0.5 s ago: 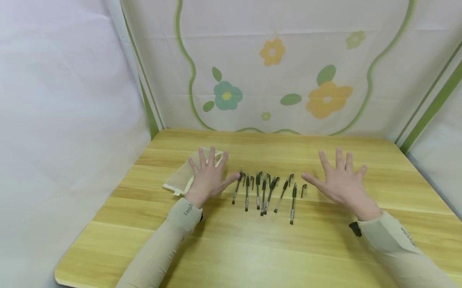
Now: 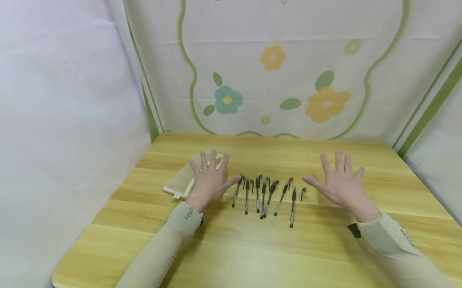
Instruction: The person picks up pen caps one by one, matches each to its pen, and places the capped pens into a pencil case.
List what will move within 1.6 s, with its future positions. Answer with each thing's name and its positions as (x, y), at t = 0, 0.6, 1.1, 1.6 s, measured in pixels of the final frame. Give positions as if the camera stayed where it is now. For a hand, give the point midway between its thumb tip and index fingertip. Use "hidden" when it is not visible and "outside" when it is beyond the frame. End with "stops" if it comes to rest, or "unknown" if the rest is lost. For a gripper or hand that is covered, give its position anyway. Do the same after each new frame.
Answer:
left hand: (234, 165) (233, 170) (235, 183) (237, 187)
right hand: (316, 165) (299, 164) (284, 171) (274, 171)

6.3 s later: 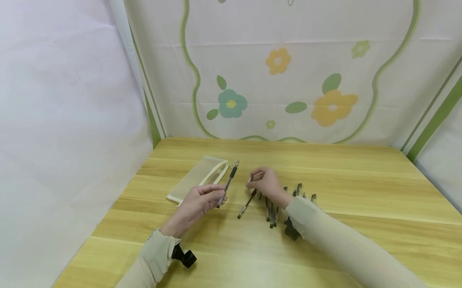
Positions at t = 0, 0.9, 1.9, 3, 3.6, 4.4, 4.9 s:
black gel pen: (228, 184) (247, 189) (268, 199) (274, 201) (270, 197) (271, 197) (266, 187)
clear pen cap with black clip: (250, 178) (288, 169) (303, 182) (289, 190) (287, 186) (283, 189) (278, 178)
left hand: (225, 192) (243, 199) (263, 204) (265, 209) (259, 208) (257, 207) (253, 197)
right hand: (249, 181) (289, 166) (308, 180) (293, 187) (289, 187) (286, 190) (281, 176)

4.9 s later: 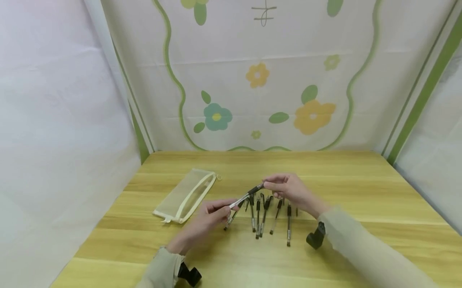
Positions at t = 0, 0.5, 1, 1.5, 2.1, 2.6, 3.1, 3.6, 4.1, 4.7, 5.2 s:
black gel pen: (246, 197) (233, 193) (226, 194) (225, 202) (216, 194) stops
black gel pen: (234, 215) (234, 215) (234, 215) (234, 215) (234, 215) (234, 215) (234, 215) (226, 216) (221, 213) (212, 191) (200, 186)
clear pen cap with black clip: (259, 187) (246, 181) (241, 187) (239, 193) (232, 184) stops
left hand: (235, 207) (220, 209) (211, 208) (214, 216) (219, 207) (232, 204) (237, 209) (235, 215) (231, 210) (223, 194) (222, 189)
right hand: (263, 185) (249, 178) (246, 185) (244, 189) (261, 184) (281, 187) (279, 195) (279, 198) (280, 198) (261, 194) (247, 199)

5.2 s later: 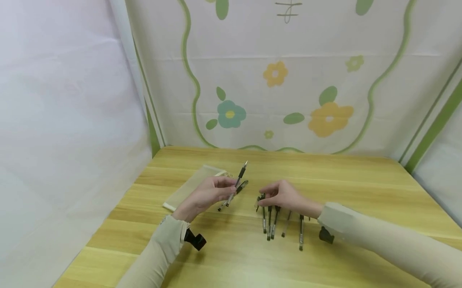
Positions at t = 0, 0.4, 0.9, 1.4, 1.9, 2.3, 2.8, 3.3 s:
black gel pen: (237, 184) (238, 185) (239, 186) (240, 188) (240, 188) (243, 189) (248, 192) (255, 198)
clear pen cap with black clip: (258, 203) (258, 203) (258, 203) (257, 202) (257, 195) (270, 189) (295, 177) (296, 178)
left hand: (236, 188) (237, 189) (238, 191) (239, 192) (239, 192) (242, 195) (248, 197) (254, 202)
right hand: (260, 199) (258, 201) (257, 203) (254, 204) (255, 199) (267, 191) (293, 174) (295, 175)

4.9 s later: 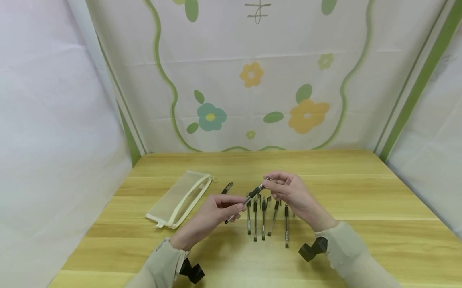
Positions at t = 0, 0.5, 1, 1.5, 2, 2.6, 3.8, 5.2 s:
black gel pen: (246, 202) (246, 206) (242, 206) (243, 205) (249, 198) (240, 203) (232, 204) (232, 198)
clear pen cap with black clip: (263, 186) (259, 188) (258, 190) (259, 189) (259, 185) (245, 187) (233, 189) (232, 189)
left hand: (245, 205) (247, 213) (243, 211) (244, 210) (246, 211) (237, 227) (233, 228) (249, 214)
right hand: (265, 182) (262, 186) (260, 189) (261, 188) (262, 183) (246, 183) (245, 183) (287, 180)

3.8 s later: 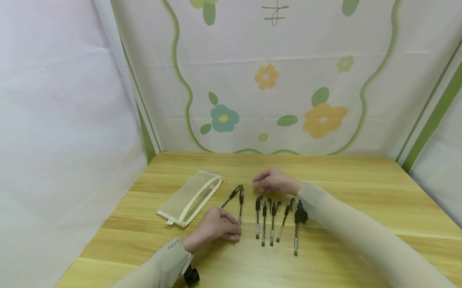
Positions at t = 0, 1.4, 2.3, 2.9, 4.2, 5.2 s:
clear pen cap with black clip: (242, 191) (242, 192) (242, 192) (242, 192) (241, 194) (253, 201)
left hand: (240, 230) (258, 218) (256, 226) (254, 231) (249, 225) (248, 226)
right hand: (255, 186) (298, 186) (299, 187) (297, 189) (296, 197) (297, 199)

